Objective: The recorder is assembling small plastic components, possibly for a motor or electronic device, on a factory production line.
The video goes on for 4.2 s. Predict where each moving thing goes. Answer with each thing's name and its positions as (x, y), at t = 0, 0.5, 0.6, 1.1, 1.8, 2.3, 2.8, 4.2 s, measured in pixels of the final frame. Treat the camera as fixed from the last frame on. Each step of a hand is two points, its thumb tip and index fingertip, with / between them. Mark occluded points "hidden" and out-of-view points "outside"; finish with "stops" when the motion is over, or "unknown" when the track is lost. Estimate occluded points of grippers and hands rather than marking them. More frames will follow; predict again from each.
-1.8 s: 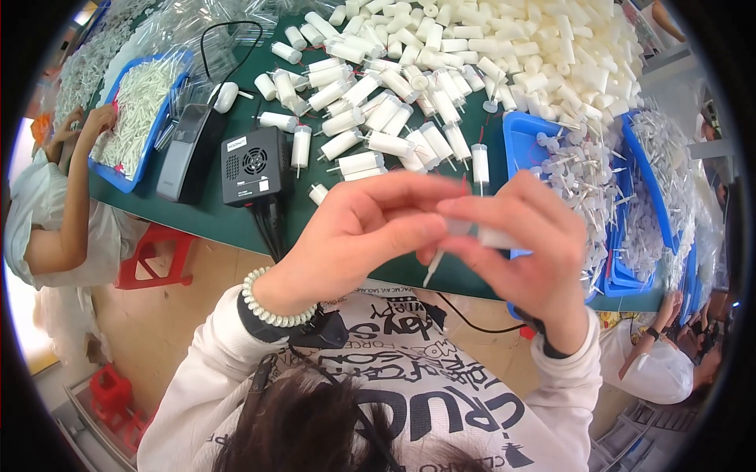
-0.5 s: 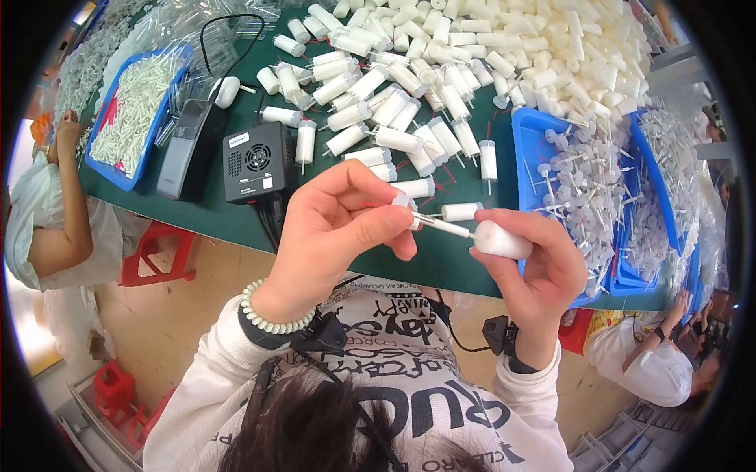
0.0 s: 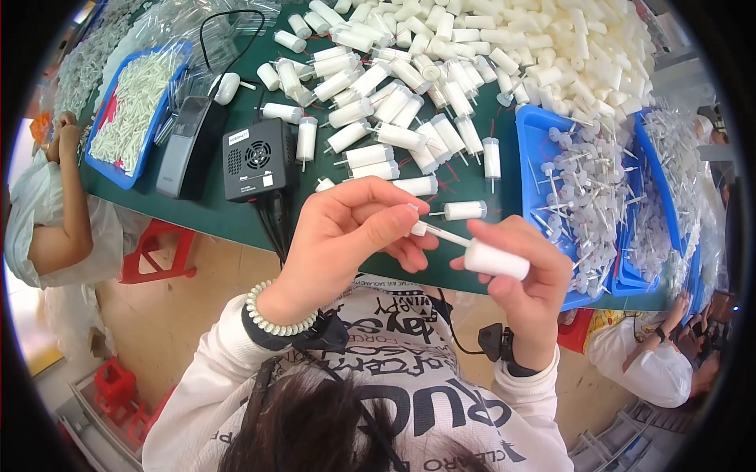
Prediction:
white foam cylinder: (496, 261) (493, 249) (496, 245) (508, 220) (487, 240) (478, 255) (477, 260) (481, 243)
translucent cap with stem and wires: (415, 223) (402, 236) (399, 240) (401, 230) (413, 231) (449, 228) (458, 224) (406, 208)
left hand: (405, 211)/(419, 207) (392, 240)/(397, 230) (391, 244)/(396, 234) (405, 241)/(402, 227) (408, 246)/(410, 219) (439, 251)/(452, 207) (436, 244)/(448, 196) (414, 230)/(401, 182)
right hand: (468, 281)/(473, 227) (476, 263)/(487, 228) (474, 263)/(487, 223) (520, 220)/(503, 196) (490, 245)/(494, 211) (464, 252)/(466, 244) (464, 254)/(467, 252) (464, 264)/(489, 230)

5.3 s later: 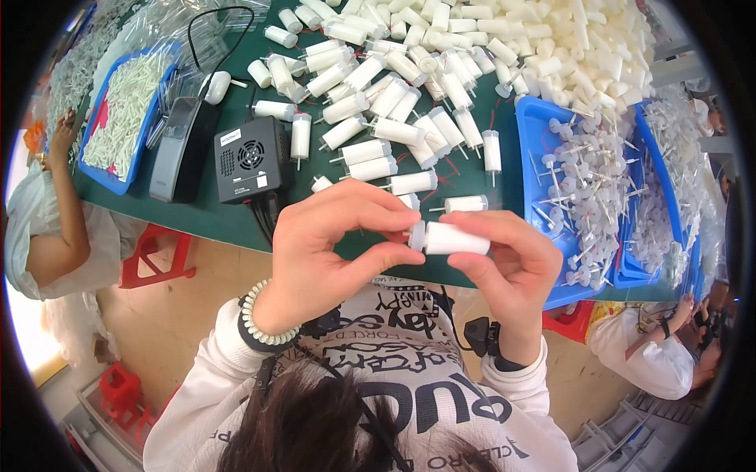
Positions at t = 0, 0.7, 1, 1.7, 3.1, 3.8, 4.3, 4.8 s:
white foam cylinder: (456, 240) (326, 212) (298, 193) (293, 211) (385, 229) (417, 228) (420, 223) (429, 256)
translucent cap with stem and wires: (417, 236) (292, 189) (291, 161) (274, 183) (339, 235) (410, 199) (447, 206) (472, 249)
clear plastic tube: hidden hidden hidden hidden (438, 226) (417, 231) (418, 225) (429, 256)
left hand: (397, 254)/(404, 217) (296, 213)/(298, 176) (281, 178)/(304, 144) (273, 196)/(288, 170) (361, 249)/(365, 209) (400, 232)/(403, 172) (413, 245)/(422, 168) (422, 279)/(431, 229)
right hand: (450, 257)/(459, 217) (484, 48)/(477, 34) (480, 41)/(482, 32) (298, 22)/(290, 9) (406, 252)/(401, 193) (416, 222)/(420, 192) (446, 219)/(448, 180) (467, 272)/(475, 230)

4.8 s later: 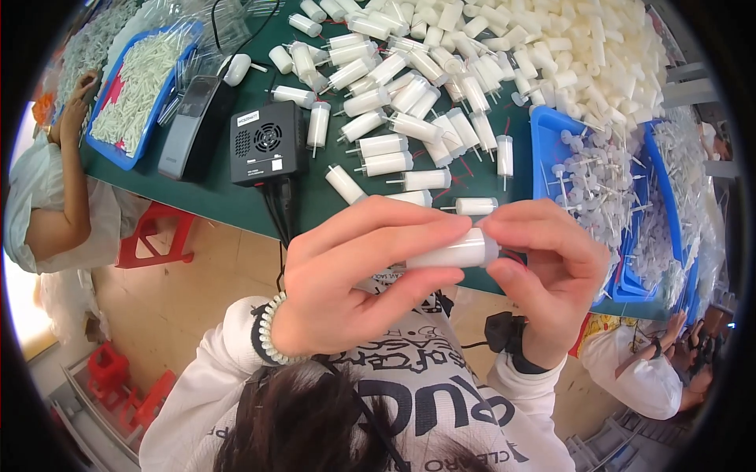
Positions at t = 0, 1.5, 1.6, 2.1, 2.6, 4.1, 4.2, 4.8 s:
white foam cylinder: (446, 251) (454, 242) (458, 246) (454, 253) (460, 257) (455, 265) (455, 265) (483, 270)
translucent cap with stem and wires: (489, 247) (498, 233) (503, 237) (499, 242) (503, 250) (494, 254) (494, 255) (513, 263)
clear plastic tube: (446, 251) (454, 242) (458, 246) (454, 253) (460, 257) (455, 265) (455, 265) (483, 270)
left hand: (437, 274)/(452, 224) (460, 264)/(466, 211) (464, 270)/(470, 214) (461, 276)/(465, 219) (455, 280)/(469, 224) (449, 290)/(465, 234) (449, 290)/(466, 234) (466, 275)/(484, 269)
right hand: (482, 270)/(495, 228) (490, 255)/(517, 221) (486, 260)/(516, 228) (483, 271)/(514, 235) (494, 278)/(507, 239) (497, 279)/(499, 250) (496, 277)/(499, 250) (528, 285)/(516, 243)

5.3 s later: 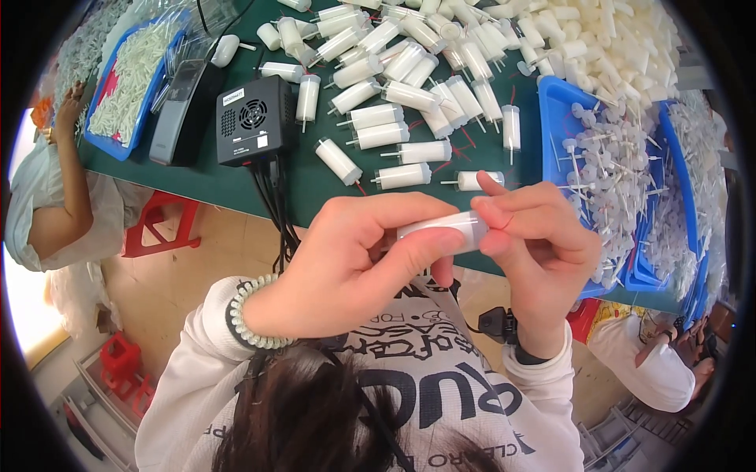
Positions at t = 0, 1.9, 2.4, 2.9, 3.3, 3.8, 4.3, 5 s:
translucent cap with stem and wires: hidden (567, 149) (551, 140) (521, 125) (469, 105) (603, 166) (536, 147) (478, 194)
white foam cylinder: hidden hidden hidden outside (433, 117) (459, 182) (430, 186) (421, 194)
right hand: (472, 247)/(483, 227) (565, 153)/(573, 140) outside outside (458, 145)/(457, 67) (613, 191)/(604, 114) (530, 170)/(533, 121) (463, 214)/(477, 182)

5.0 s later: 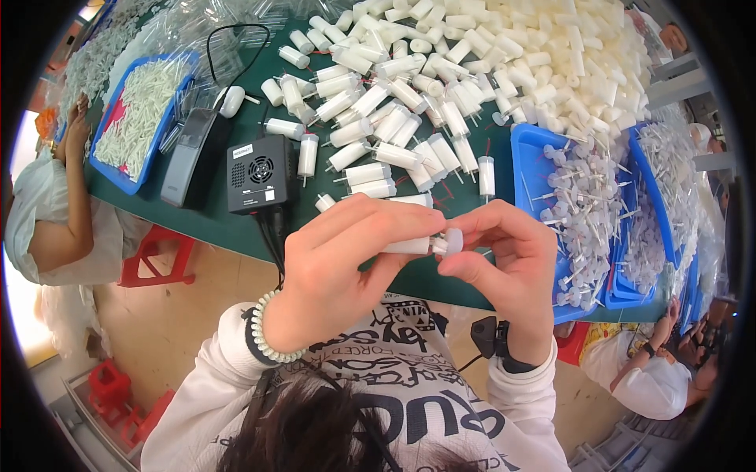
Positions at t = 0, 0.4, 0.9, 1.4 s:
translucent cap with stem and wires: (451, 242) (398, 217) (315, 195) (301, 192)
white foam cylinder: (404, 244) (368, 229) (284, 209) (272, 209)
left hand: (398, 241)/(429, 218) (354, 230)/(379, 185) (292, 223)/(269, 191) (296, 221)/(272, 182)
right hand: (439, 259)/(450, 232) (391, 242)/(397, 206) (309, 225)/(315, 173) (310, 205)/(320, 160)

